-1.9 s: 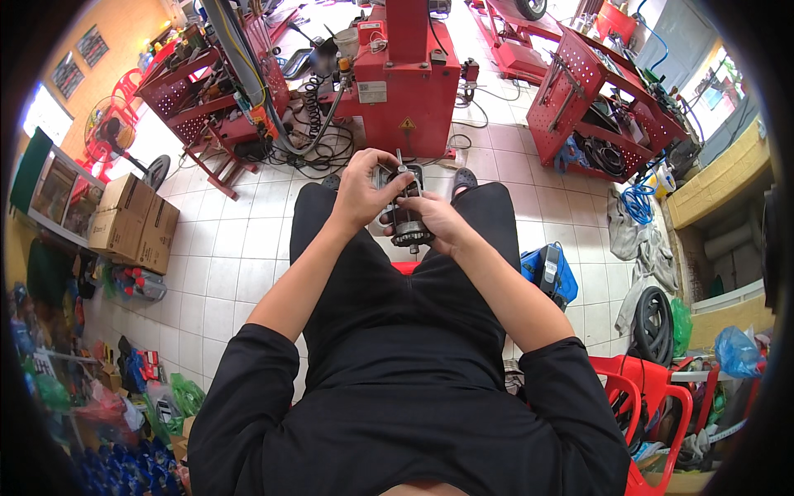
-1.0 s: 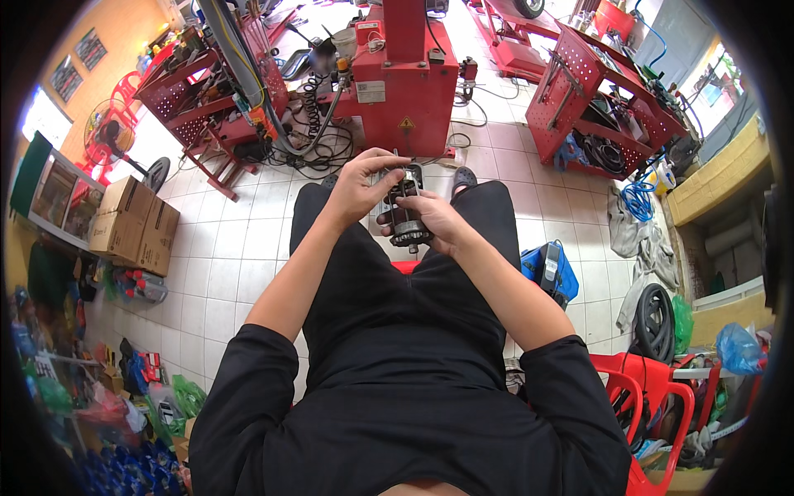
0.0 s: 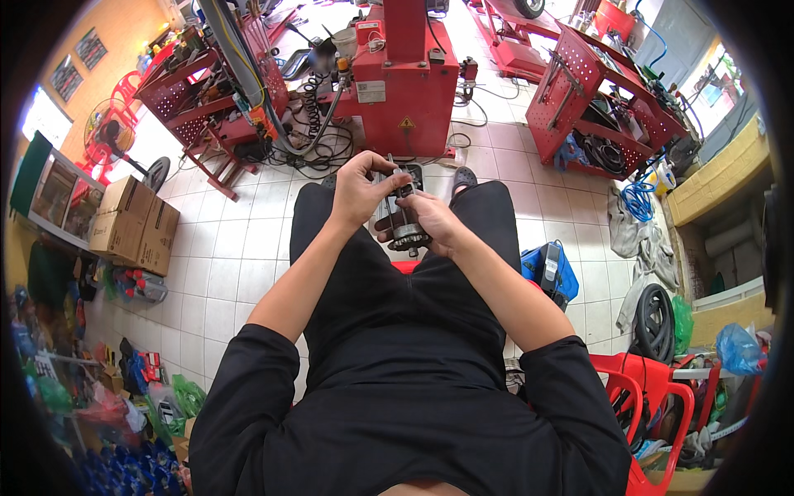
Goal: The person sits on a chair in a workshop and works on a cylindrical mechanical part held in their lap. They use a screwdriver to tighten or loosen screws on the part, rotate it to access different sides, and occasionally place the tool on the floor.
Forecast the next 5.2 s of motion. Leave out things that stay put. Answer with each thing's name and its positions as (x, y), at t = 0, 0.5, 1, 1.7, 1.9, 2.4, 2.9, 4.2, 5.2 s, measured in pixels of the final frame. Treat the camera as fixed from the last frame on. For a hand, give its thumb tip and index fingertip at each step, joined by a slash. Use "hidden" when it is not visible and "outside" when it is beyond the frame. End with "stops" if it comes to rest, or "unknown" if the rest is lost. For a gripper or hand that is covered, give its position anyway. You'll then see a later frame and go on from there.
cylindrical metal assembly with sprocket and threaded rod: (403, 212) (405, 210) (407, 209) (408, 209) (406, 209) (405, 208) (410, 205) (418, 196) (392, 128)
left hand: (406, 179)/(392, 172) (407, 178)/(398, 169) (402, 173)/(401, 164) (402, 173)/(406, 162) (402, 176)/(401, 164) (404, 175)/(394, 170) (404, 173)/(403, 164) (403, 173)/(400, 160) (389, 115)/(393, 121)
right hand: (402, 199)/(392, 198) (402, 196)/(393, 194) (402, 194)/(395, 191) (404, 193)/(397, 189) (403, 194)/(395, 191) (402, 196)/(396, 194) (406, 193)/(399, 190) (410, 189)/(414, 184) (404, 127)/(412, 120)

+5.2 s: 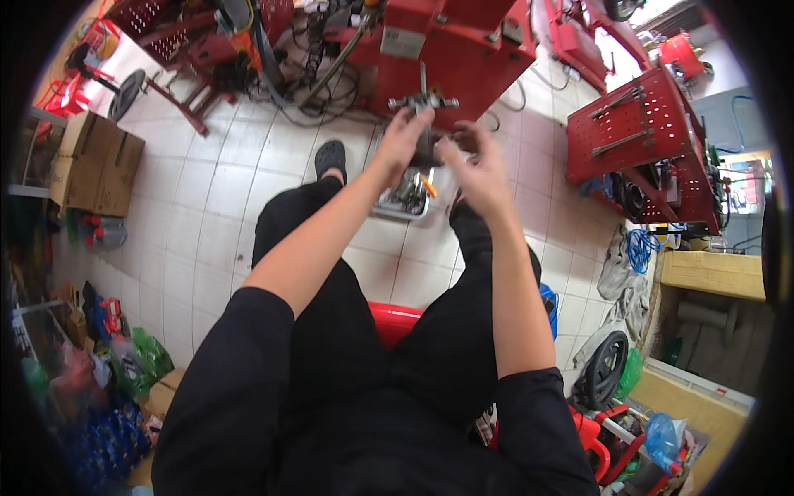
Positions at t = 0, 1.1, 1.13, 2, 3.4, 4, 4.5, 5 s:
cylindrical metal assembly with sprocket and threaded rod: (422, 129) (365, 107) (364, 106) (376, 120) (391, 115) (422, 141) (421, 134) (417, 137)
small silver bolt: hidden hidden hidden hidden hidden (458, 149) (448, 134) (445, 132)
left hand: (424, 111)/(427, 115) (348, 85)/(369, 96) (348, 84)/(369, 95) (366, 98)/(381, 113) (393, 103)/(396, 111) (439, 138)/(430, 133) (441, 143)/(436, 133) (436, 138)/(432, 128)
right hand: (443, 146)/(457, 129) (377, 206)/(377, 208) (377, 205)/(377, 208) (373, 208)/(373, 212) (381, 196)/(385, 195) (466, 139)/(462, 141) (449, 135)/(446, 139) (446, 131)/(443, 137)

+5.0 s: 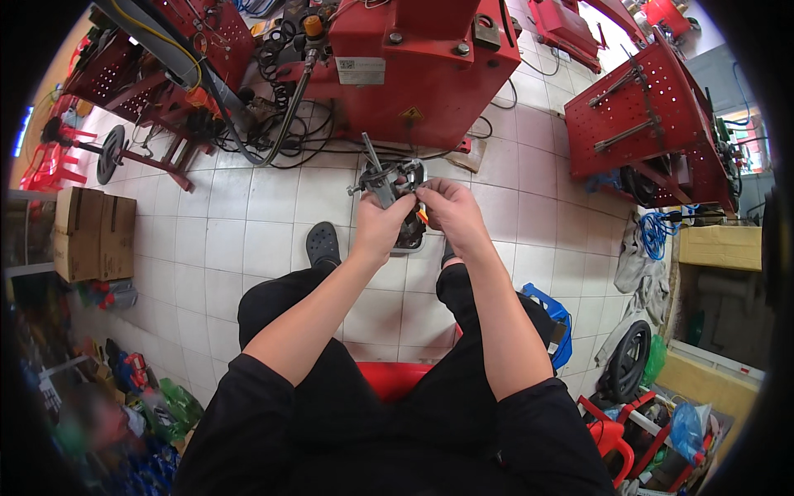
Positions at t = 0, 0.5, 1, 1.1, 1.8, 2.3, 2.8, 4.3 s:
small silver bolt: (419, 188) (424, 176) (419, 191) (421, 191) (424, 192) (427, 198) stops
right hand: (420, 188)/(418, 193) (431, 181)/(424, 182) (428, 193)/(423, 190) (432, 189)/(424, 187) (435, 189)/(423, 187) (437, 195)/(423, 194) stops

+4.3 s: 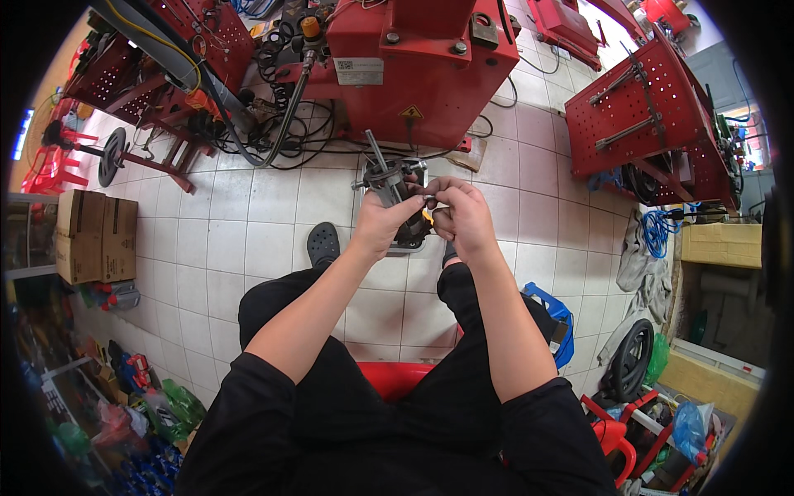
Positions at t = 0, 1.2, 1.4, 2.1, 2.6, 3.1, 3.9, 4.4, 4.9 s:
small silver bolt: (431, 201) (430, 194) (428, 190) (427, 191) (427, 191) (426, 191) (436, 184) (430, 185) (427, 188)
left hand: (420, 199)/(413, 180) (412, 193)/(403, 170) (412, 193)/(403, 171) (410, 192)/(399, 168) (411, 195)/(402, 168) (411, 194)/(403, 170) (419, 196)/(408, 178) (420, 193)/(410, 181) (414, 191)/(405, 174)

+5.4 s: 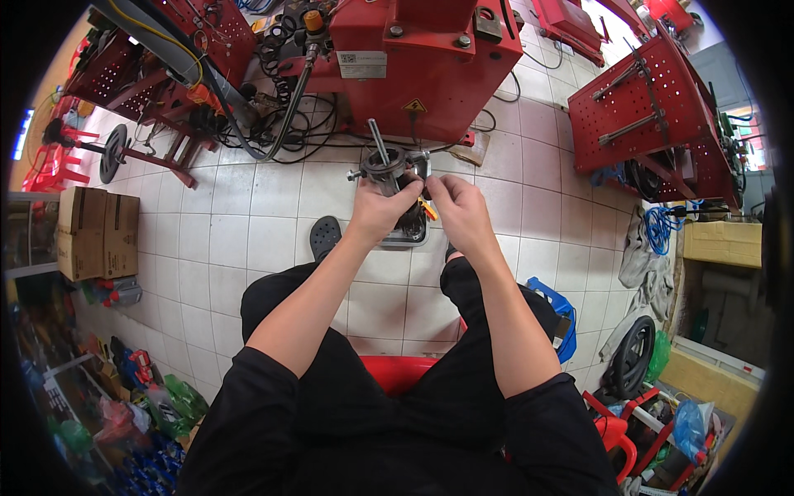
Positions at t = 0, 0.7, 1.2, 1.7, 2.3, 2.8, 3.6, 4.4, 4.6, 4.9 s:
right hand: (430, 181)/(430, 189) (432, 179)/(433, 209) (435, 183)/(430, 205) (427, 190)/(431, 207) (423, 194)/(430, 206) (421, 193)/(432, 206) (413, 207)/(428, 215) (415, 204)/(426, 212) stops

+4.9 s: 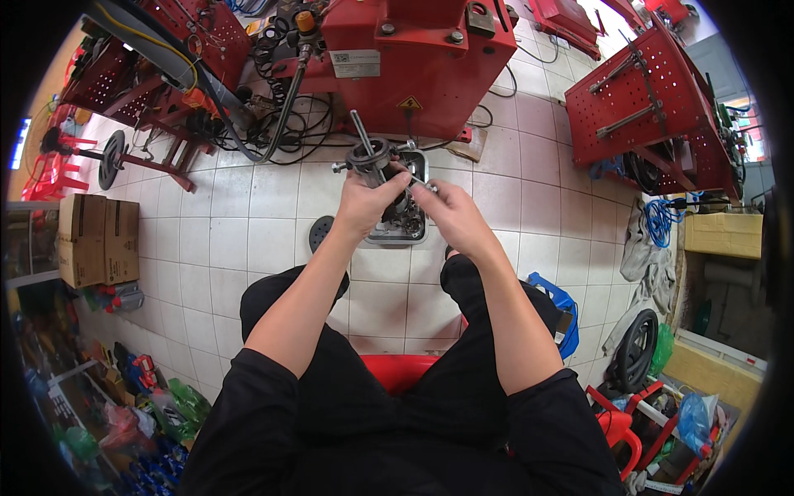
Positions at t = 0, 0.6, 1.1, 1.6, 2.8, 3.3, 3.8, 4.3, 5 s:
cylindrical metal assembly with sprocket and threaded rod: (375, 172) (376, 175) (378, 176) (377, 175) (378, 176) (396, 184) (402, 186) (391, 184) (393, 187)
small silver bolt: (426, 186) (419, 180) (421, 183) (423, 185) (423, 184) (465, 169) (452, 180) (447, 170) (416, 180)
left hand: (406, 177)/(401, 167) (407, 176)/(398, 160) (409, 180)/(401, 167) (409, 179)/(403, 169) (410, 181)/(402, 167) (419, 187)/(414, 180) (424, 196)/(419, 189) (414, 186)/(410, 177) (407, 180)/(406, 171)
right hand: (415, 198)/(419, 203) (429, 183)/(420, 201) (416, 195)/(418, 198) (411, 197)/(417, 199) (424, 188)/(421, 191) (469, 169)/(457, 174) (457, 172)/(444, 178) (449, 170)/(436, 171) (420, 193)/(423, 176)

